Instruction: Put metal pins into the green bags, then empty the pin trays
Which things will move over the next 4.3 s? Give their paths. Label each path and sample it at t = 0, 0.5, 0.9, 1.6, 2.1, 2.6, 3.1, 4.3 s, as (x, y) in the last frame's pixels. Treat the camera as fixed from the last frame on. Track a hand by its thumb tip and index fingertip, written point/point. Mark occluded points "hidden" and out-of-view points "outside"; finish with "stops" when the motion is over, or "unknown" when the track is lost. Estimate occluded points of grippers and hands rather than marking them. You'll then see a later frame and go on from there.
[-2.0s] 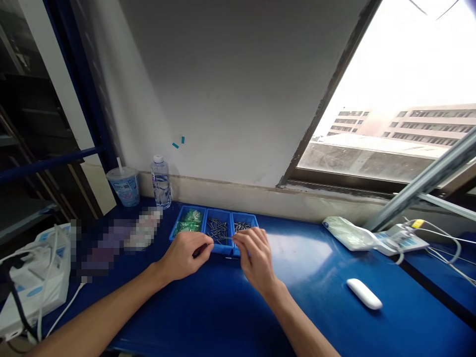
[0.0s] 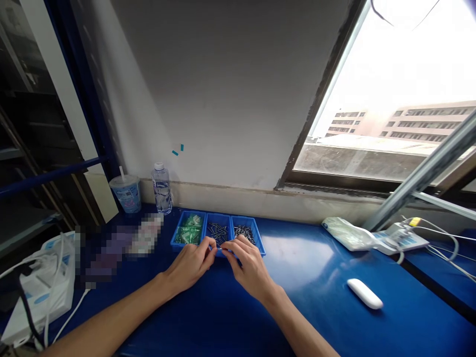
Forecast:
blue plastic tray: (190, 229) (190, 229) (190, 229) (190, 229) (190, 229) (190, 229) (190, 229) (165, 269)
pile of green bags: (190, 230) (190, 230) (190, 230) (190, 230) (190, 230) (190, 230) (190, 230) (166, 268)
left hand: (216, 248)/(216, 251) (217, 252)/(220, 255) (217, 253)/(218, 257) (217, 252)/(217, 258) (217, 253)/(217, 259) (216, 249)/(216, 254) (210, 243)/(214, 243) (156, 256)/(143, 269)
right hand: (225, 249)/(220, 252) (223, 249)/(220, 255) (224, 250)/(220, 254) (222, 251)/(221, 255) (224, 249)/(223, 256) (229, 245)/(227, 252) (243, 232)/(240, 231) (235, 238)/(231, 242)

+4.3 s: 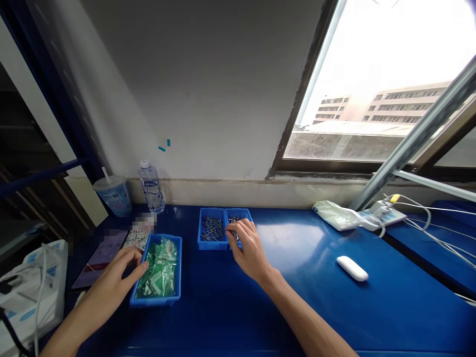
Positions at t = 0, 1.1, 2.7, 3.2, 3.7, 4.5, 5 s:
blue plastic tray: (158, 270) (178, 274) (171, 224) (184, 225) (178, 219) stops
pile of green bags: (159, 269) (203, 292) (195, 292) (195, 292) (195, 292) (212, 288) (206, 285)
small green bag of pins: hidden outside hidden hidden hidden (241, 303) (214, 222)
left hand: (149, 257)/(136, 271) (188, 260)/(180, 262) (169, 209)/(162, 210) (175, 213)/(173, 215) (177, 292)/(186, 246) (211, 315)/(225, 271) (203, 247)/(211, 229)
right hand: (229, 230)/(225, 235) (216, 280)/(221, 265) unknown

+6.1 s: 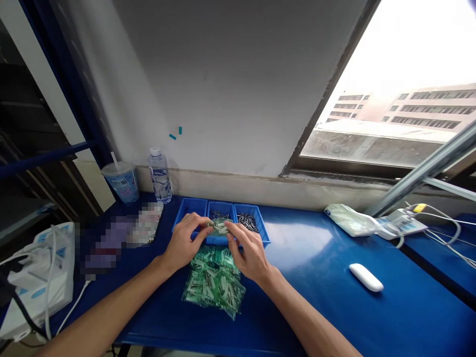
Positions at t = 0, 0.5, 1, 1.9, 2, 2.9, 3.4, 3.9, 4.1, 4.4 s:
small green bag of pins: (219, 226) (219, 226) (217, 224) (217, 232) (216, 230) (197, 205) (195, 209) (194, 214) stops
left hand: (211, 227)/(212, 224) (208, 226)/(219, 220) (209, 224)/(207, 218) (213, 227)/(212, 227) (211, 226)/(208, 223) (195, 199)/(191, 195) (208, 227)/(207, 228) (226, 264)/(228, 255) (228, 263)/(228, 257) (228, 263)/(230, 261)
right hand: (230, 236)/(223, 222) (231, 233)/(220, 225) (233, 235)/(221, 227) (227, 235)/(220, 228) (230, 235)/(216, 232) (233, 228)/(228, 229) (216, 255)/(219, 259) (251, 242)/(249, 249) (253, 264)/(243, 258) (253, 280)/(244, 256)

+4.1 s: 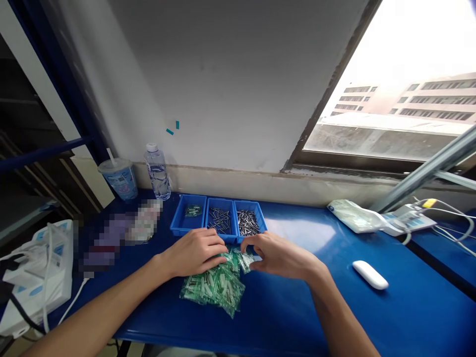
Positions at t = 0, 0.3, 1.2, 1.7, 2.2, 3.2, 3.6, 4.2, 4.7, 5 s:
small green bag of pins: (247, 261) (247, 261) (246, 233) (218, 234) (219, 231) (221, 231) (196, 204) (192, 216) (192, 217) hidden
small green bag of pins: hidden hidden hidden hidden hidden hidden hidden (227, 257) (229, 256) (231, 228)
left hand: (226, 260)/(227, 254) (226, 260)/(228, 258) (227, 256)/(234, 246) (212, 233)/(217, 229) (212, 230)/(215, 230) (210, 227)/(217, 227) (190, 203)/(191, 209) (190, 210)/(187, 215) (191, 207)/(193, 205) (208, 226)/(218, 213)
right hand: (252, 261)/(242, 255) (253, 276)/(244, 253) (251, 229)/(266, 243) (231, 240)/(227, 232) (233, 238)/(221, 231) (235, 234)/(226, 231) (233, 233)/(230, 239) (218, 262)/(224, 254) (229, 249)/(229, 259) (242, 227)/(241, 232)

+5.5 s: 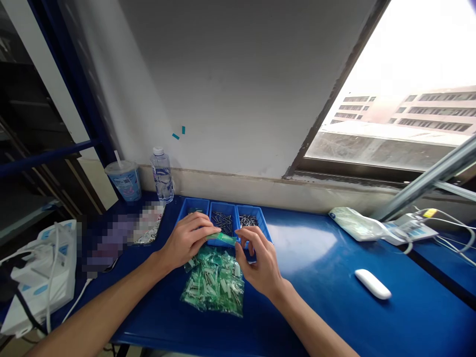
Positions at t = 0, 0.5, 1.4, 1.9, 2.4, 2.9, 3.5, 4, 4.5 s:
small green bag of pins: (225, 239) (225, 234) (224, 231) (197, 209) (196, 219) hidden hidden hidden hidden
small green bag of pins: hidden hidden hidden hidden (218, 259) (217, 258) (227, 245) (226, 239) (224, 228)
left hand: (213, 235)/(224, 231) (213, 231)/(220, 231) (211, 227)/(218, 227) (191, 204)/(193, 197) (188, 214)/(195, 217) (191, 214)/(205, 211) (215, 239)/(226, 237) (218, 236)/(220, 238) (216, 230)/(213, 234)
right hand: (240, 241)/(234, 235) (242, 241)/(232, 236) (239, 238)/(233, 236) (233, 240)/(232, 248) (214, 264)/(217, 258) (226, 248)/(224, 255) (237, 237)/(230, 239) (236, 240)/(233, 243) (240, 238)/(230, 233)

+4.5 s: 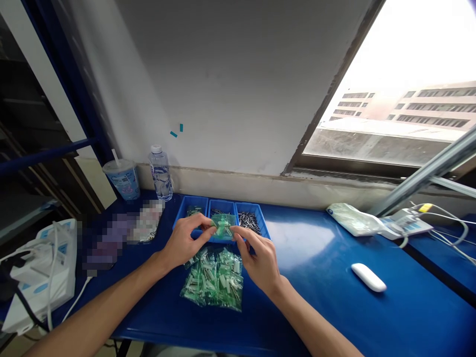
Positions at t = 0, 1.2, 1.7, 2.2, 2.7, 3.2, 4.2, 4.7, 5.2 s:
small green bag of pins: (222, 226) (222, 234) (223, 233) (207, 208) (195, 216) (198, 213) hidden hidden hidden
small green bag of pins: (190, 256) (190, 256) (190, 256) (190, 256) (190, 256) (190, 256) (213, 237) (220, 231) (220, 226)
left hand: (215, 227)/(212, 232) (223, 237)/(217, 227) (214, 226)/(218, 222) (200, 208)/(195, 201) (196, 204)/(197, 207) (202, 219)/(203, 221) (203, 220)/(211, 219) (216, 231)/(215, 232) (214, 226)/(213, 224)
right hand: (239, 236)/(228, 231) (233, 237)/(229, 228) (235, 236)/(228, 235) (236, 233)/(233, 232) (218, 252)/(220, 261) (207, 255)/(203, 255) (219, 236)/(218, 241) (229, 231)/(222, 221) (235, 235)/(225, 227)

